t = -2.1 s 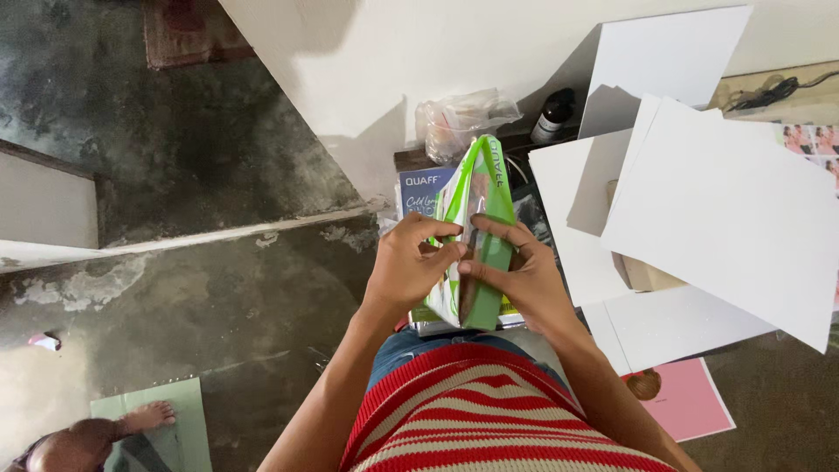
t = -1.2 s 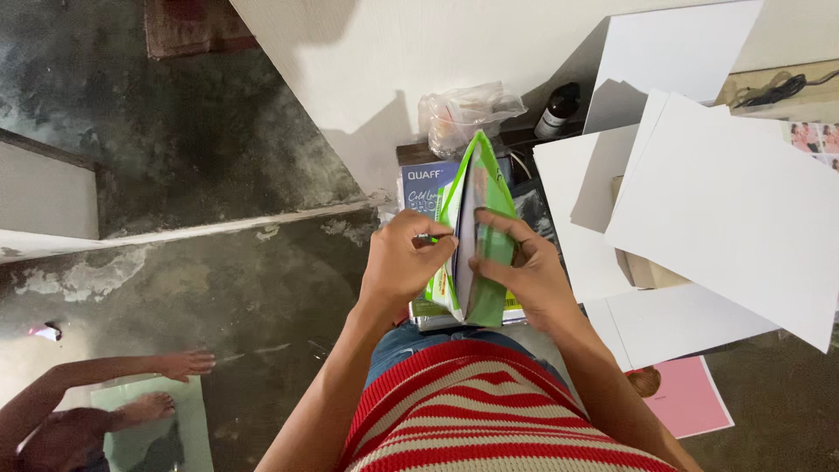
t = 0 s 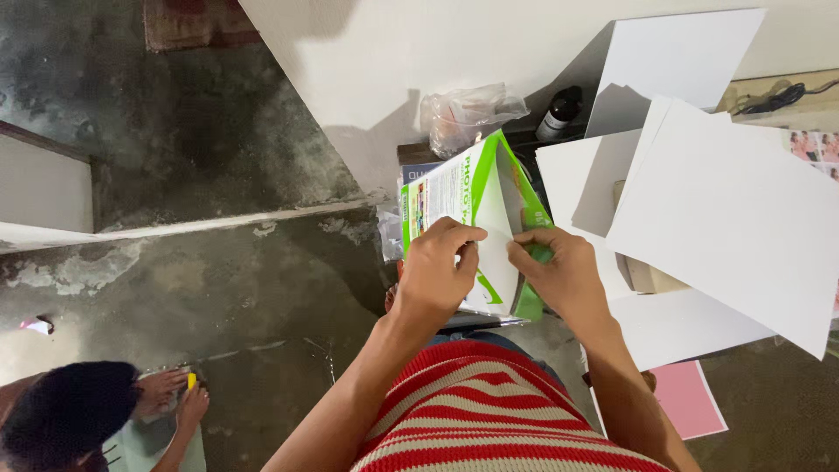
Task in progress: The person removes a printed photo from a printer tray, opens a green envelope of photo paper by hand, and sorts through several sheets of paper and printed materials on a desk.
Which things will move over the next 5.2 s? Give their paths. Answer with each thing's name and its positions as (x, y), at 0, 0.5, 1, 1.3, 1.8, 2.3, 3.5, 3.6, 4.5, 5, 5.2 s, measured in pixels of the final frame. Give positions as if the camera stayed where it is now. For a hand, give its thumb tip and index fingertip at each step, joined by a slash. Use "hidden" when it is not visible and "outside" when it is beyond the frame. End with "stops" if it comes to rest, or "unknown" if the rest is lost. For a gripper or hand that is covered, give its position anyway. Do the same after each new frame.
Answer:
green and white photo paper pack: (475, 220) (464, 179) (373, 175) (431, 233) (525, 246) (731, 292) stops
loose glossy white sheets: (729, 216) (729, 216) (729, 216) (729, 216) (763, 210) (627, 212) (614, 230) (615, 230) (715, 255) stops
clear plastic bag of colorful printed papers: hidden hidden hidden hidden hidden outside outside outside (837, 271) outside outside
sheet of small pink photos in clear sleeve: (815, 147) (815, 147) (815, 147) (815, 147) (815, 147) (815, 147) outside outside outside stops
left hand: (471, 248)/(481, 235) (411, 195)/(359, 91) (337, 188)/(335, 172) (388, 221)/(387, 220) (453, 219)/(432, 182) (521, 233)/(507, 187) (513, 209)/(498, 205) (516, 209)/(499, 202) (605, 237)/(549, 178) (609, 239)/(552, 181) (610, 230)/(554, 176)
right hand: (510, 249)/(518, 240) (521, 208)/(505, 194) (562, 138)/(552, 109) (676, 249)/(716, 165) (635, 281)/(641, 234) (703, 287)/(763, 230) outside (832, 318)/outside outside/(820, 258) outside outside

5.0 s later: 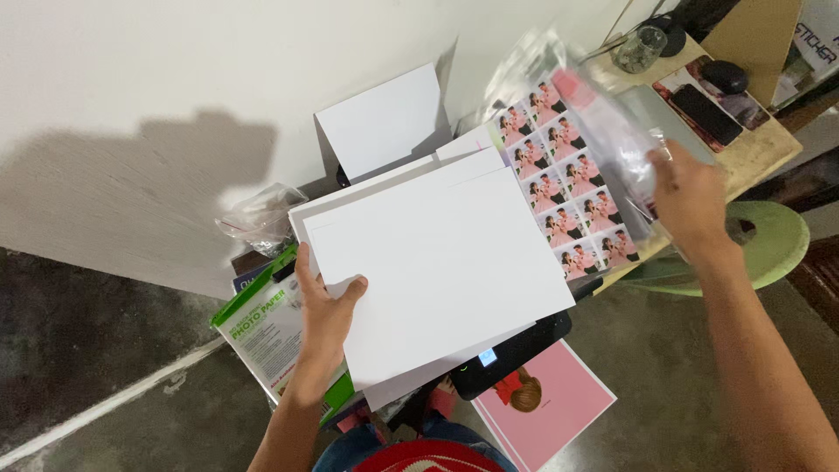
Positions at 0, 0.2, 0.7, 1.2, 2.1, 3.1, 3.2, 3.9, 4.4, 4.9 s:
clear plastic bag of colorful printed papers: (596, 125) (661, 88) (747, 75) (489, 131) (111, 346) (250, 321) (245, 323) (252, 339) (258, 350) (170, 388)
sheet of small pink photos in clear sleeve: (564, 184) (564, 184) (564, 184) (563, 186) (562, 188) (536, 195) stops
left hand: (365, 282)/(304, 250) (359, 276)/(300, 247) (353, 282)/(300, 250) (331, 271)/(292, 236) (135, 435)/(121, 404) (231, 395)/(239, 383) (225, 401)/(234, 389) (260, 350)/(251, 340) (261, 348)/(264, 336) (154, 376)/(124, 351)
right hand: (652, 159)/(654, 154) (721, 132)/(712, 153) (805, 159)/(794, 160) (542, 222)/(537, 218) (598, 173)/(604, 165) (306, 318)/(273, 275) (229, 340)/(190, 304) (197, 433)/(191, 431) (218, 422)/(213, 422) (216, 435)/(209, 433)

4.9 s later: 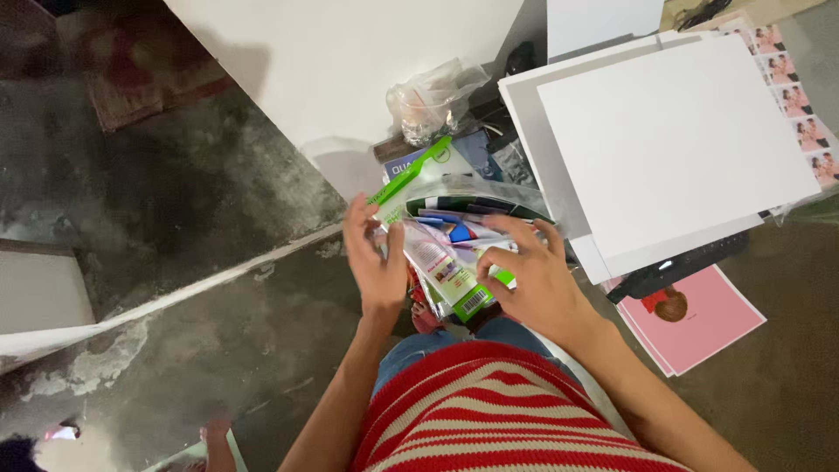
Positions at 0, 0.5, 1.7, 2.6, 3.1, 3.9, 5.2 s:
clear plastic bag of colorful printed papers: (472, 226) (470, 223) (478, 228) (484, 230) (482, 227) (487, 228) (477, 263)
left hand: (400, 229)/(370, 203) (467, 261)/(455, 222) (464, 276)/(453, 270) (465, 264)/(447, 206) (465, 271)/(458, 252) (469, 274)/(456, 248) (464, 298)/(459, 297)
right hand: (486, 281)/(487, 276) (485, 294)/(482, 279) (495, 289)/(502, 200) (490, 282)/(494, 221) (493, 255)/(515, 194) (492, 257)/(511, 190) (509, 261)/(511, 252)

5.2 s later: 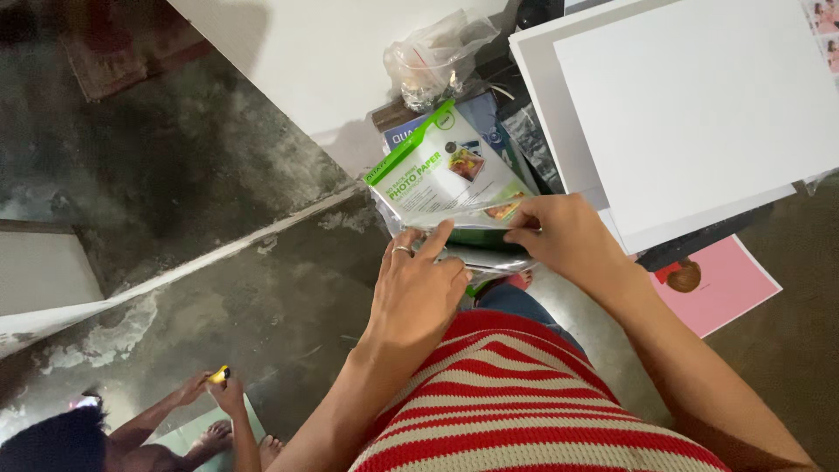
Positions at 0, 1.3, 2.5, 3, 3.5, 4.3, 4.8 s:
loose glossy white sheets: (697, 111) (697, 111) (697, 111) (697, 111) (697, 111) (729, 98) (691, 109)
clear plastic bag of colorful printed papers: (478, 239) (480, 230) (479, 220) (477, 218) (474, 219) (412, 200) (491, 200)
left hand: (466, 276)/(460, 275) (461, 265)/(457, 263) (458, 276)/(459, 243) (470, 270)/(474, 219) (373, 232)/(376, 189) (373, 207)/(368, 191) (435, 191)/(416, 173)
right hand: (513, 235)/(515, 226) (513, 234)/(511, 215) (522, 213)/(511, 203) (504, 226)/(511, 212) (514, 208)/(516, 196) (580, 178)/(638, 103) (601, 220)/(586, 173)

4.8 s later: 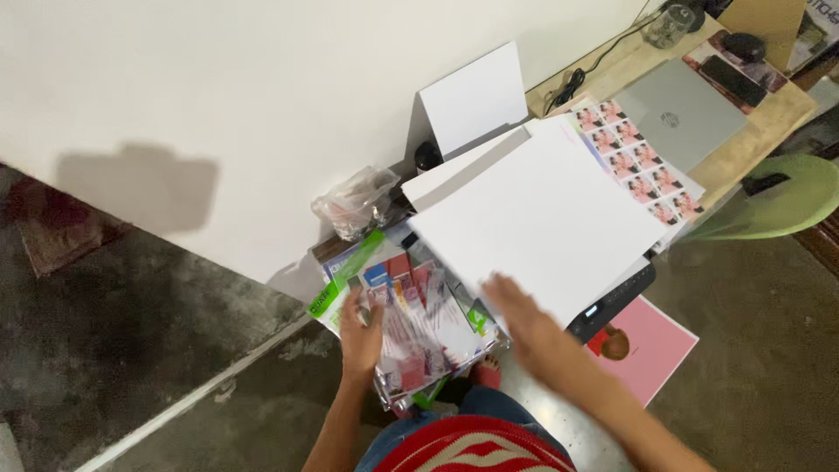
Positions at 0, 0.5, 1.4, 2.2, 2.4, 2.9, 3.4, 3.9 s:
loose glossy white sheets: (537, 229) (517, 231) (694, 120) (583, 208) (602, 164) (626, 125) (519, 152) (400, 262)
clear plastic bag of colorful printed papers: (417, 315) (451, 296) (451, 296) (451, 296) (451, 296) (451, 296) (451, 296) hidden
left hand: (379, 305)/(361, 290) (448, 283)/(450, 280) (399, 241)/(406, 237) (466, 272)/(459, 255) (531, 264)/(515, 232) (530, 168)/(517, 149) (470, 197)/(452, 189) (374, 290)/(361, 292)
right hand: (510, 319)/(486, 282) (575, 214)/(592, 187) (759, 206)/(756, 206) (662, 233)/(665, 230) (661, 235)/(658, 237) (638, 173)/(679, 132) (581, 161)/(581, 162) (452, 115)/(450, 87)

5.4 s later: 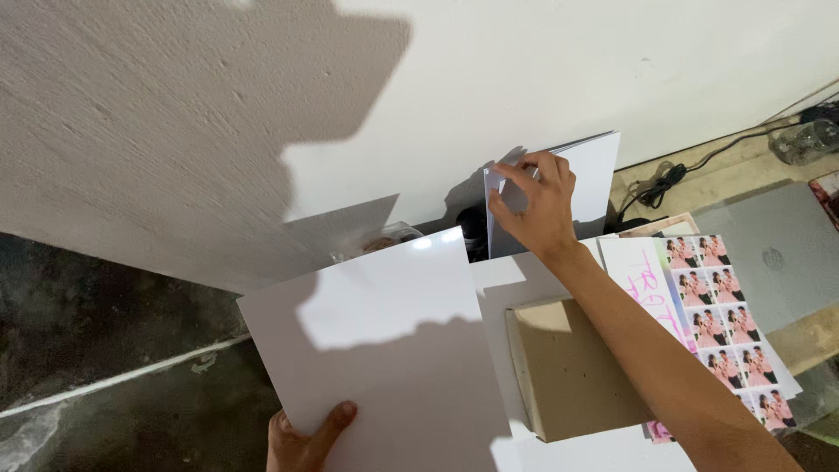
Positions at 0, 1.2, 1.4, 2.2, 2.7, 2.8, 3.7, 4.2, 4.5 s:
loose glossy white sheets: (383, 367) (386, 369) (387, 367) (384, 367) (388, 366) (388, 366) (388, 366) (372, 275) (458, 132)
stack of white printer paper: (554, 194) (556, 194) (556, 193) (552, 192) (553, 192) (554, 193) (554, 194) (579, 205) (583, 239)
left hand: (351, 398)/(337, 387) (353, 399)/(344, 392) (353, 400)/(345, 397) (352, 400)/(346, 397) (356, 397)/(349, 395) (354, 395)/(347, 396) (355, 396)/(345, 394) (337, 335)/(331, 340) (422, 216)/(416, 223)
right hand: (493, 195)/(493, 170) (490, 188)/(506, 173) (489, 188)/(506, 173) (493, 192)/(503, 177) (488, 190)/(509, 177) (488, 190)/(511, 176) (497, 197)/(510, 176) (528, 231)/(540, 216) (544, 268)/(546, 243)

